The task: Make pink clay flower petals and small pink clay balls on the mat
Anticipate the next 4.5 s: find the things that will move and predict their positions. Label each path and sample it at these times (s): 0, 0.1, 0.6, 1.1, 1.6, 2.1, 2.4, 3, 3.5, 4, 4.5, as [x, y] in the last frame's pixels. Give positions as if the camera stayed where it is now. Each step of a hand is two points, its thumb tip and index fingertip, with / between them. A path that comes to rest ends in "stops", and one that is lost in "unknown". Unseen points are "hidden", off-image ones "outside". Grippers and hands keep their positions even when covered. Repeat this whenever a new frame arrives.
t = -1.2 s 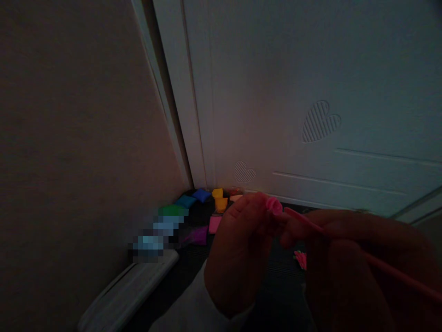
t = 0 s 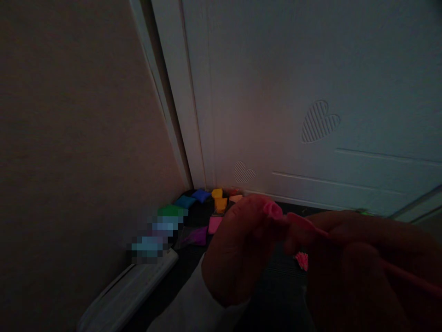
small pink clay rose: [273, 210] [266, 202] [264, 198] [258, 247] [271, 255] [270, 247] [265, 238] [276, 262] [274, 262] [273, 263] [272, 268]
thin pink sculpting stick: [373, 262] [377, 260] outside [328, 272] [349, 278] [324, 282] [287, 281] [309, 245] [305, 253] [286, 263] [289, 271]
pink plastic clay knife: hidden hidden [358, 327] [358, 327] [358, 327] [358, 327] [358, 327] [358, 327] [358, 327] [358, 327] [338, 312]
left hand: [263, 198]/[273, 221] [260, 192]/[267, 215] [265, 196]/[266, 204] [262, 255]/[260, 247] [278, 262]/[275, 256] [268, 251]/[269, 243] [263, 244]/[264, 239] [281, 269]/[279, 262] [278, 268]/[275, 264] [277, 270]/[271, 265] [276, 278]/[271, 273]

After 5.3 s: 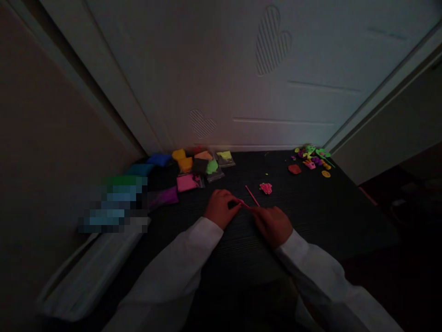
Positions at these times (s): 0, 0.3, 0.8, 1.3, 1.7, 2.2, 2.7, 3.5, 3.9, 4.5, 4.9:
pink plastic clay knife: [256, 211] [255, 211] [257, 212] [256, 215] [255, 215] [258, 217] [293, 198] stops
left hand: [241, 206]/[241, 203] [241, 205]/[241, 204] [242, 205]/[241, 204] [242, 204]/[242, 204] [241, 207]/[239, 207] [229, 201]/[227, 200] [228, 199]/[227, 197] [225, 193]/[221, 194] [220, 194]/[218, 184] [247, 207]/[240, 206] [248, 205]/[245, 203]
right hand: [258, 218]/[253, 210] [259, 216]/[254, 209] [258, 217]/[252, 210] [255, 218]/[250, 213] [255, 219]/[250, 214] [261, 223]/[254, 214] [294, 207]/[291, 196] [253, 189]/[247, 181] [256, 187]/[251, 180] [265, 179]/[260, 173] [267, 178]/[262, 172]

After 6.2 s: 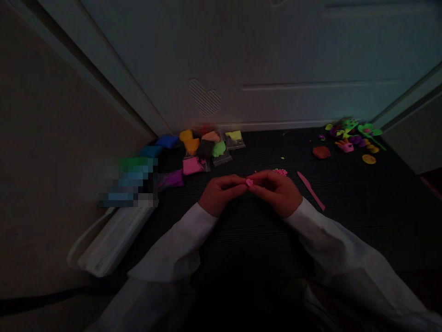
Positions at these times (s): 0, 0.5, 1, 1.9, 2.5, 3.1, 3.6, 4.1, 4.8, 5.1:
pink clay flower cluster: [280, 173] [280, 173] [280, 173] [280, 173] [280, 173] [280, 173] [279, 174] [280, 174] [259, 184] [259, 184]
left hand: [245, 188]/[249, 184] [246, 189]/[249, 183] [246, 185]/[247, 179] [246, 186]/[247, 182] [243, 187]/[242, 182] [246, 198]/[243, 189] [243, 193]/[241, 184] [241, 184]/[242, 177] [250, 191]/[249, 187] [250, 189]/[251, 185]
right hand: [251, 190]/[248, 181] [251, 189]/[248, 182] [252, 186]/[246, 177] [252, 186]/[249, 180] [293, 156]/[292, 151] [277, 174]/[280, 163] [277, 175]/[279, 162] [277, 172]/[279, 162] [263, 177]/[261, 167] [263, 177]/[261, 168]

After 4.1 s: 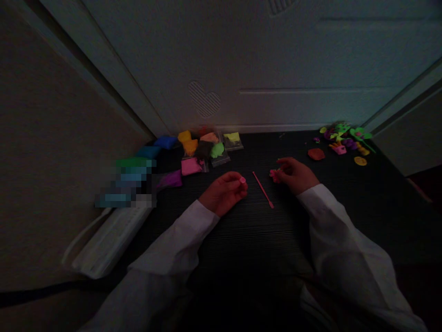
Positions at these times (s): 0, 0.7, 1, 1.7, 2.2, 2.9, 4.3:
small pink clay rose: [243, 181] [251, 189] [252, 188] [250, 184] hidden hidden hidden
pink clay flower cluster: [276, 174] [256, 184] [256, 184] [254, 182] stops
left hand: [240, 184]/[240, 178] [248, 191]/[247, 187] [248, 188]/[249, 185] [247, 188]/[247, 182] [247, 185]/[246, 181] [248, 188]/[248, 181] [244, 186]/[245, 180]
right hand: [274, 173]/[276, 164] [261, 177]/[258, 168] [260, 177]/[258, 169] [258, 178]/[258, 169] [257, 178]/[257, 169] [257, 178]/[258, 170] [255, 181]/[257, 170]

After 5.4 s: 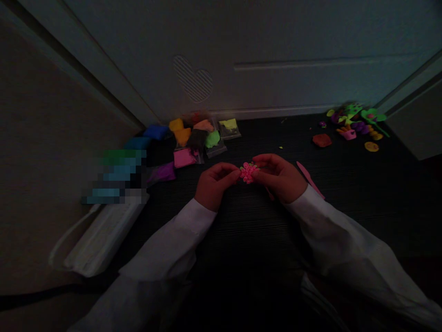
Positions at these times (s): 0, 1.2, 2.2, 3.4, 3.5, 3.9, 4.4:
left hand: [239, 174]/[237, 171] [243, 183]/[239, 161] [245, 186]/[243, 166] [237, 180]/[239, 169] [236, 179]/[234, 166] [240, 178]/[235, 164] [241, 178]/[235, 164]

